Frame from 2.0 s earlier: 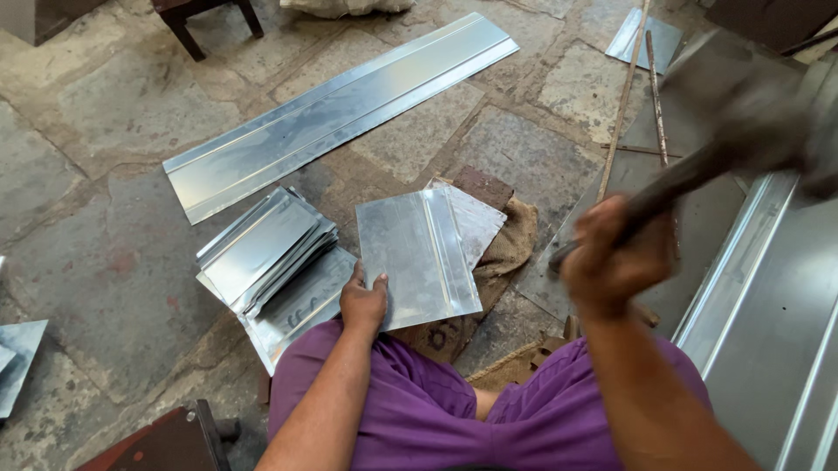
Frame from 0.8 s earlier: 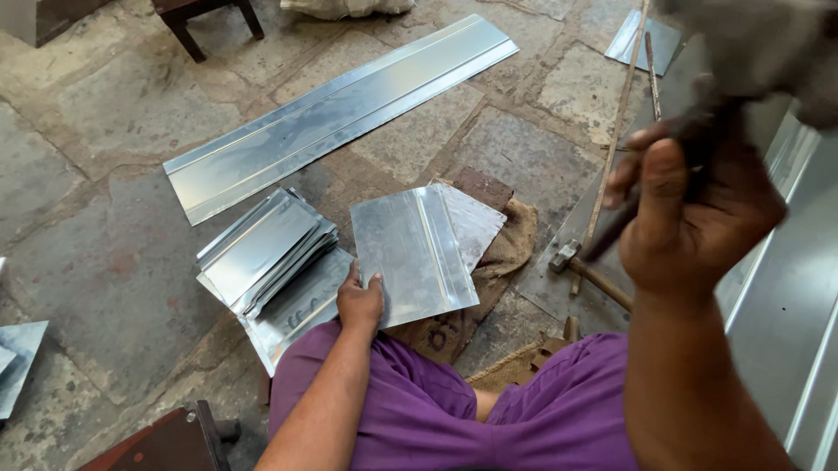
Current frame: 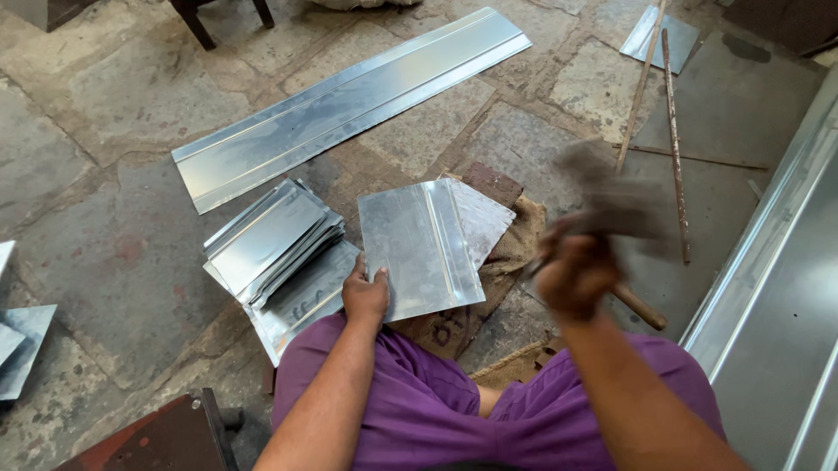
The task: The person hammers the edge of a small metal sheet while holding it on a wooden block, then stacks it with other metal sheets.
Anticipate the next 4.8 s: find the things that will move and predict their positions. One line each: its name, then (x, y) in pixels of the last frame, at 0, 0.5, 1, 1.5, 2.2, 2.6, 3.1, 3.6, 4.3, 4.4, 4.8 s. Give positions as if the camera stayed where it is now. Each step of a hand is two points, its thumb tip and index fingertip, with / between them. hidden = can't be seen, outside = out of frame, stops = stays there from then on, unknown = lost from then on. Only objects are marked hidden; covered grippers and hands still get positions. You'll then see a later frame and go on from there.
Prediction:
ball-peen hammer with dark metal handle: (592, 229) (717, 151) (534, 188) (510, 236) (526, 208) (555, 226) (681, 147) (537, 193) (561, 190) (625, 190) (505, 237)
small ridged metal sheet: (419, 250) (417, 243) (418, 243) (409, 242) (414, 235) stops
right hand: (577, 242)/(560, 228) (690, 195)/(658, 170) (539, 210)/(533, 204) (503, 243)/(508, 241) (515, 226)/(525, 215) (531, 235)/(528, 245) (640, 203)/(620, 177) (541, 216)/(543, 195) (558, 224)/(562, 198) (602, 240)/(592, 211) (506, 256)/(511, 235)

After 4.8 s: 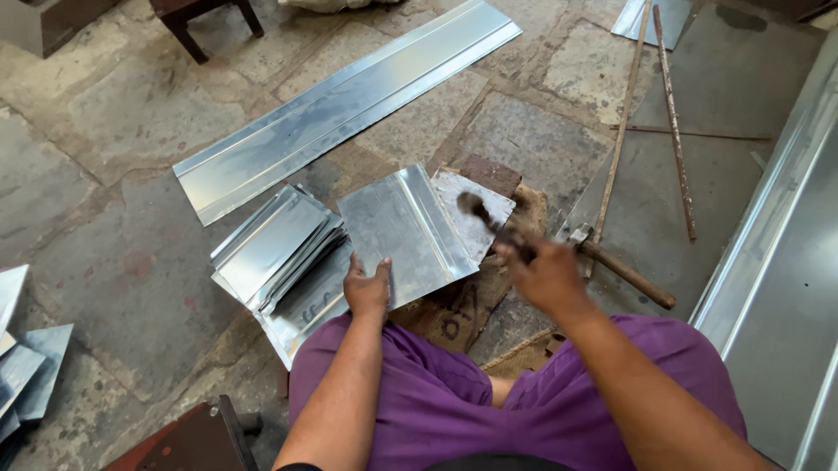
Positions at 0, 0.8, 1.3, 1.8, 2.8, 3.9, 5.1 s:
ball-peen hammer with dark metal handle: (500, 232) (563, 205) (512, 228) (504, 259) (550, 191) (556, 180) (590, 195)
small ridged metal sheet: (407, 234) (405, 235) (401, 234) (399, 232) (438, 262) (438, 261) (435, 253)
left hand: (387, 259)/(357, 250) (384, 259)/(358, 249) (381, 259)/(354, 249) (380, 259)/(351, 252) (408, 275)/(383, 257) (408, 273)/(381, 256) (401, 268)/(380, 252)
right hand: (502, 249)/(505, 229) (552, 241)/(554, 213) (517, 254)/(522, 232) (509, 284)/(514, 264) (518, 212)/(523, 197) (531, 215)/(535, 194) (549, 224)/(549, 212)

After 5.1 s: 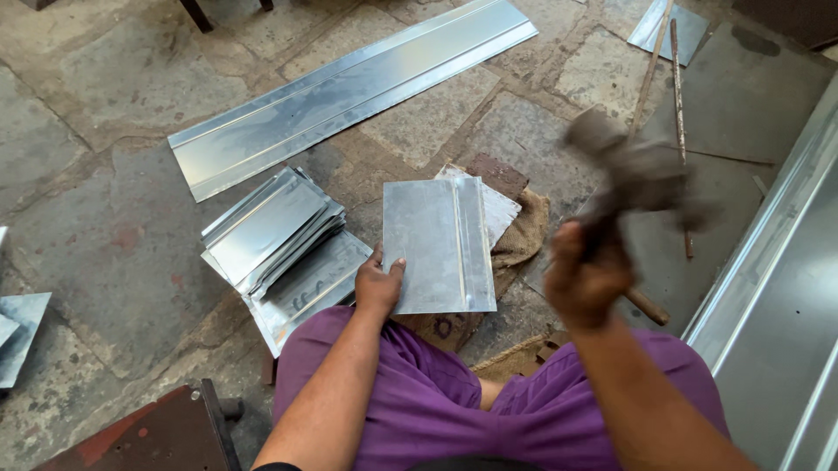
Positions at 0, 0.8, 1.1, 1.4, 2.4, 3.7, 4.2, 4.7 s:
ball-peen hammer with dark metal handle: (613, 203) (486, 244) (611, 151) (487, 246) (626, 189) (567, 224) (617, 198) (552, 212)
small ridged metal sheet: (437, 246) (440, 244) (437, 240) (435, 240) (437, 234) (431, 224) (427, 220) (425, 218)
left hand: (402, 259)/(381, 241) (405, 263)/(397, 257) (401, 257)/(394, 254) (400, 258)/(394, 255) (408, 264)/(387, 252) (402, 256)/(384, 250) (398, 255)/(378, 249) (396, 253)/(377, 248)
right hand: (567, 229)/(567, 216) (493, 269)/(499, 250) (576, 219)/(592, 189) (494, 265)/(497, 243) (584, 240)/(594, 216) (544, 249)/(552, 226) (579, 241)/(593, 213) (549, 255)/(563, 223)

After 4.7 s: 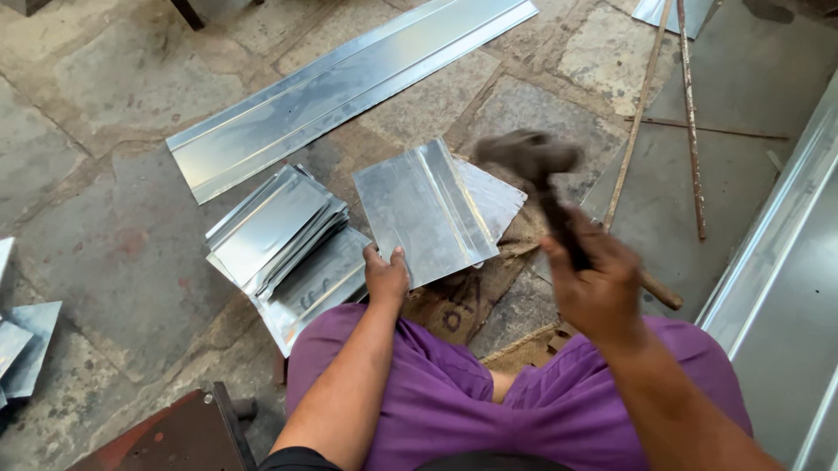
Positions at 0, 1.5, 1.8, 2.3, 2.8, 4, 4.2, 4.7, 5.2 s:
ball-peen hammer with dark metal handle: (550, 203) (587, 277) (576, 280) (655, 176) (491, 191) (499, 186) (575, 94) (527, 139) (513, 182)
small ridged metal sheet: (424, 213) (448, 236) (434, 248) (442, 246) (444, 249) (448, 248) stops
left hand: (397, 250)/(378, 245) (376, 221)/(379, 209) (401, 260)/(380, 255) (412, 259)/(379, 240) (418, 261)/(385, 239) (417, 256)/(391, 236) stops
right hand: (549, 247)/(562, 213) (580, 270)/(582, 277) (568, 269)/(571, 279) (627, 224)/(639, 201) (497, 214)/(502, 190) (504, 214)/(513, 181) (561, 160)/(570, 133) (534, 185)/(549, 154) (521, 210)/(529, 192)

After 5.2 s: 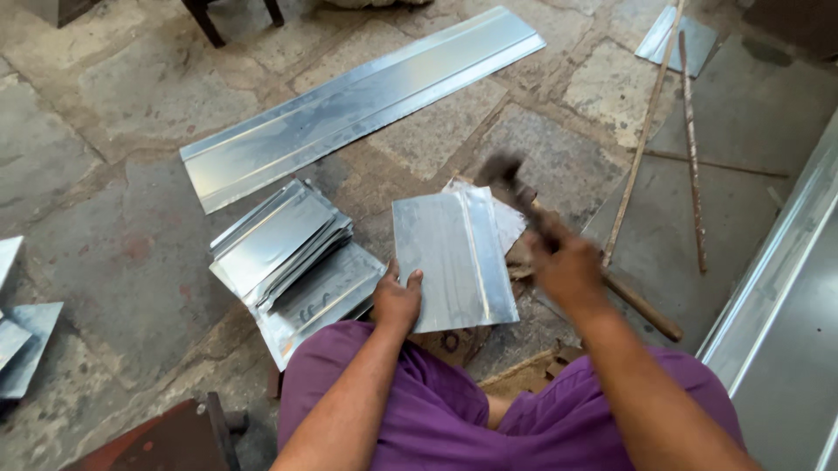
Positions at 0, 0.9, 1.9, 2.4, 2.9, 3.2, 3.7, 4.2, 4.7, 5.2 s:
ball-peen hammer with dark metal handle: (522, 203) (721, 169) (538, 186) (505, 230) (509, 231) (591, 159) (515, 216) (497, 249) (506, 261) (505, 272)
small ridged metal sheet: (453, 259) (452, 250) (448, 242) (447, 242) (448, 238) (444, 235) (440, 232) stops
left hand: (420, 269)/(395, 253) (425, 270)/(404, 263) (417, 268)/(399, 261) (421, 266)/(402, 260) (420, 263)/(404, 263) (417, 261)/(401, 263) (414, 259)/(398, 262) stops
right hand: (529, 231)/(538, 213) (608, 216)/(622, 191) (544, 228)/(552, 211) (514, 256)/(525, 234) (510, 259)/(516, 234) (578, 219)/(588, 204) (525, 253)/(539, 219) (511, 277)/(517, 253) (515, 284)/(523, 263) (516, 292)/(521, 267)

